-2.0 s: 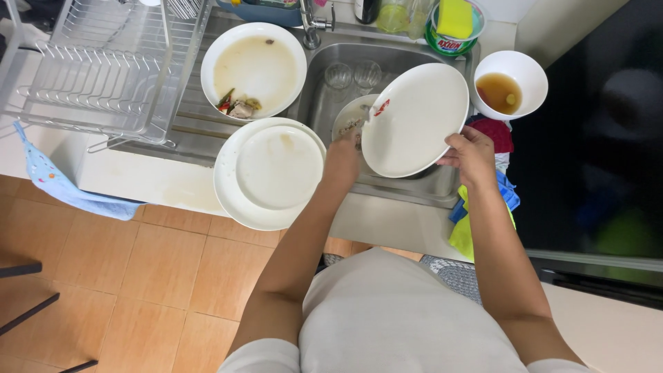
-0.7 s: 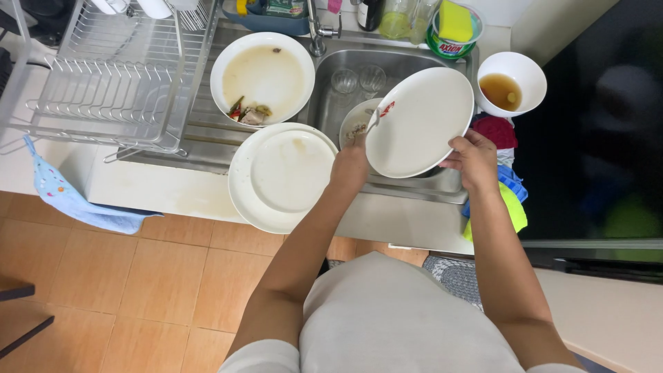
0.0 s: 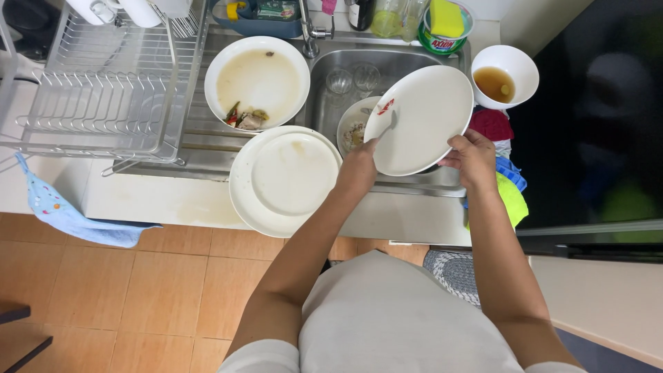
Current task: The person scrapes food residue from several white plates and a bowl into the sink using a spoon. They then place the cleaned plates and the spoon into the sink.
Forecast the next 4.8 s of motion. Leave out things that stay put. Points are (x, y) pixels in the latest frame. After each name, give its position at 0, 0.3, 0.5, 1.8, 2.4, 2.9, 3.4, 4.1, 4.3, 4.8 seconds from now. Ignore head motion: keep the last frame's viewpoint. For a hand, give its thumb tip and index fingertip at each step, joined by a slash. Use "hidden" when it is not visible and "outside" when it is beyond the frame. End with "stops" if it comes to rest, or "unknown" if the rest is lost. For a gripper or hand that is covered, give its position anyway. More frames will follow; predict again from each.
large flat white plate: (418, 120) (419, 120) (421, 118) (424, 116) (423, 107) (426, 98) (421, 116) (416, 125) (412, 128) (420, 124)
metal spoon: (385, 130) (361, 131) (388, 134) (364, 128) (360, 126) (377, 147) (373, 116) (367, 122) (361, 126) (360, 126)
left hand: (369, 156)/(376, 139) (353, 157)/(356, 137) (365, 160)/(375, 142) (351, 162)/(355, 141) (353, 154)/(356, 131) (360, 158)/(366, 149) (356, 142)/(361, 124) (360, 154)/(364, 137) (354, 148)/(354, 133) (353, 153)/(352, 138)

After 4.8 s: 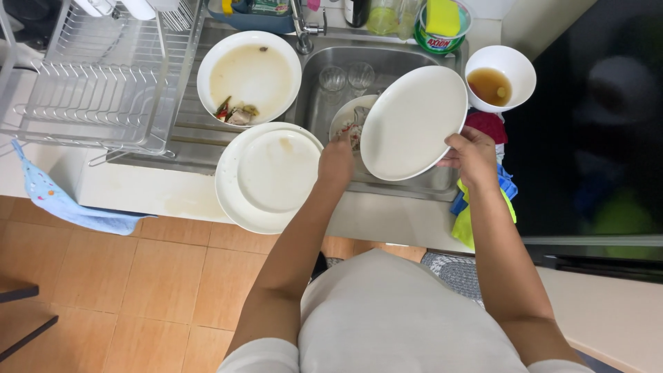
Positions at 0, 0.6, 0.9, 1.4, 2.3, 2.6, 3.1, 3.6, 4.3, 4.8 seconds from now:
large flat white plate: (413, 123) (418, 122) (415, 128) (391, 126) (352, 166) (346, 171) (320, 174) (289, 176) (289, 169) (286, 167)
small white plate: (281, 170) (281, 170) (281, 170) (281, 170) (271, 173) (249, 174) (188, 172) (211, 171) (259, 167) (278, 163)
metal spoon: (354, 123) (371, 112) (367, 119) (298, 125) (250, 133) (225, 134) (170, 136) (175, 126) (222, 126) (236, 123)
left hand: (346, 151)/(346, 135) (359, 144)/(362, 125) (354, 152)/(357, 131) (294, 147)/(293, 148) (243, 175)/(243, 174) (221, 175)/(221, 177) (166, 179)/(165, 181) (176, 177)/(176, 180) (223, 171)/(221, 175) (238, 167)/(238, 171)
right hand: (450, 136)/(446, 128) (456, 136)/(451, 129) (453, 141)/(449, 134) (444, 143)/(435, 136) (402, 204)/(398, 197) (393, 209)/(390, 196) (368, 202)/(366, 195) (332, 201)/(330, 192) (329, 195)/(333, 189) (326, 195)/(329, 187)

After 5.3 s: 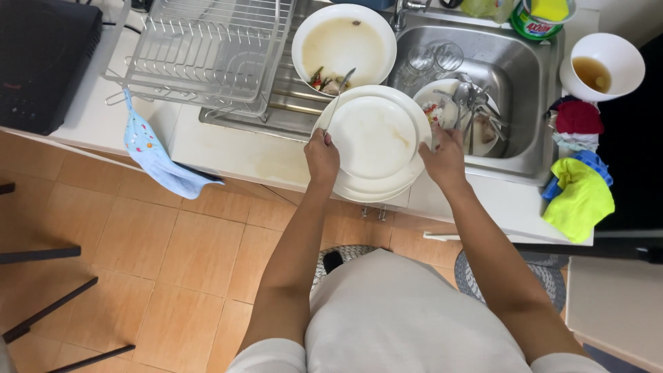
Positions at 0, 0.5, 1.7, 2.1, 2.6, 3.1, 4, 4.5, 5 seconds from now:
wide shallow white bowl: (344, 50) (344, 50) (342, 48) (339, 46) (342, 38) (373, 54) (525, 94) (543, 90) (544, 83)
metal spoon: (338, 97) (342, 107) (325, 54) (318, 49) (315, 48) (325, 55) (451, 64) (480, 88) (479, 112)
left hand: (326, 138)/(327, 142) (324, 138)/(323, 130) (317, 92)/(311, 99) (314, 87)/(307, 96) (316, 83)/(313, 87) (329, 93)/(326, 90) (449, 108)/(447, 110) (457, 106)/(451, 114) (449, 114)/(449, 117)
right hand: (422, 146)/(434, 127) (396, 132)/(391, 120) (385, 80)/(383, 77) (383, 74)/(380, 73) (388, 71)/(383, 70) (420, 91)/(416, 90) (548, 147)/(545, 132) (539, 142)/(555, 125) (530, 133)/(549, 121)

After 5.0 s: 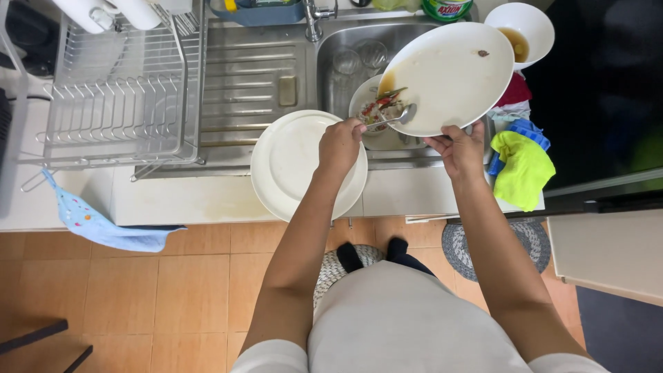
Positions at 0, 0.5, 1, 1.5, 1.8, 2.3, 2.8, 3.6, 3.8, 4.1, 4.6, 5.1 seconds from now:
wide shallow white bowl: (445, 79) (446, 75) (435, 84) (436, 81) (435, 79) (433, 72) (432, 69) (426, 71) (428, 74) (420, 82) (412, 88) (411, 88)
metal spoon: (390, 120) (372, 115) (379, 102) (376, 106) (377, 101) (376, 110) (374, 110) (367, 91) (370, 94) (395, 64) (418, 56) (381, 70)
left hand: (362, 127)/(363, 130) (358, 123)/(359, 126) (362, 115)/(360, 121) (364, 118)/(363, 121) (366, 115)/(366, 110) (368, 121)/(368, 119) (365, 128)/(366, 127) (361, 106)/(359, 107) (364, 108)/(360, 111) (377, 84)/(378, 83) (397, 77)/(397, 71) (368, 93)/(369, 83)
right hand: (446, 129)/(463, 112) (448, 123)/(464, 107) (445, 125)/(460, 111) (448, 123)/(462, 107) (449, 123)/(464, 106) (446, 122)/(461, 101) (445, 120)/(459, 98) (445, 121)/(460, 99) (450, 121)/(461, 100) (452, 125)/(452, 104) (446, 128)/(444, 112) (445, 128)/(444, 112)

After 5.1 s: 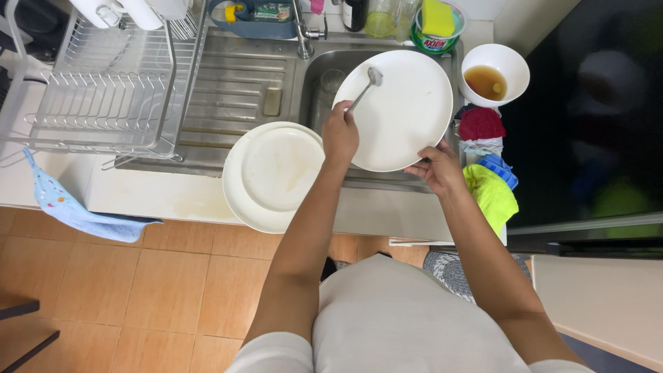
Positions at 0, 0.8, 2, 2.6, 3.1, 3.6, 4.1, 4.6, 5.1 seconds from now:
wide shallow white bowl: (393, 111) (393, 111) (396, 104) (394, 103) (394, 100) (398, 95) (399, 95) (401, 96) (407, 90)
metal spoon: (363, 91) (396, 86) (379, 89) (373, 85) (381, 89) (344, 89) (347, 89) (346, 88) (355, 98)
left hand: (348, 112)/(351, 103) (370, 115)/(376, 101) (361, 115)/(366, 105) (358, 112)/(361, 99) (363, 120)/(368, 103) (331, 110)/(332, 103) (334, 109)/(335, 103) (334, 107)/(335, 102) (340, 114)/(342, 109)
right hand: (421, 152)/(423, 137) (424, 152)/(423, 137) (423, 148)/(427, 128) (421, 148)/(426, 126) (421, 145)/(426, 124) (425, 145)/(431, 124) (424, 145)/(431, 122) (425, 146)/(432, 124) (429, 141)/(437, 119)

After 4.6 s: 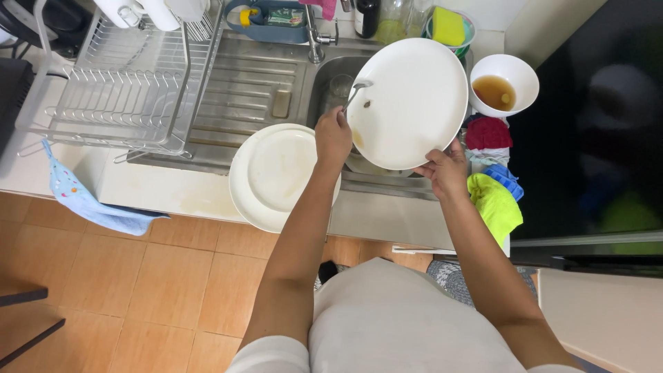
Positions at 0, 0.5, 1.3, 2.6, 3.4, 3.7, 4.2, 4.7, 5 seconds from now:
wide shallow white bowl: (407, 104) (413, 98) (416, 99) (422, 88) (409, 84) (405, 89) (404, 86) (414, 81) (418, 80)
metal spoon: (353, 94) (362, 104) (353, 112) (354, 127) (357, 133) (350, 142) (361, 147) (375, 152) (376, 144)
left hand: (341, 113)/(342, 108) (346, 120)/(348, 115) (338, 126)/(339, 122) (341, 135)/(341, 133) (345, 145)/(346, 142) (339, 152)/(340, 148) (350, 159)/(351, 155) (357, 170)/(362, 159) (358, 165)/(362, 152)
right hand: (429, 154)/(437, 133) (433, 149)/(442, 128) (433, 152)/(444, 130) (438, 143)/(450, 121) (428, 144)/(443, 118) (426, 148)/(440, 125) (422, 146)/(437, 123) (427, 142)/(442, 119) (431, 142)/(446, 118)

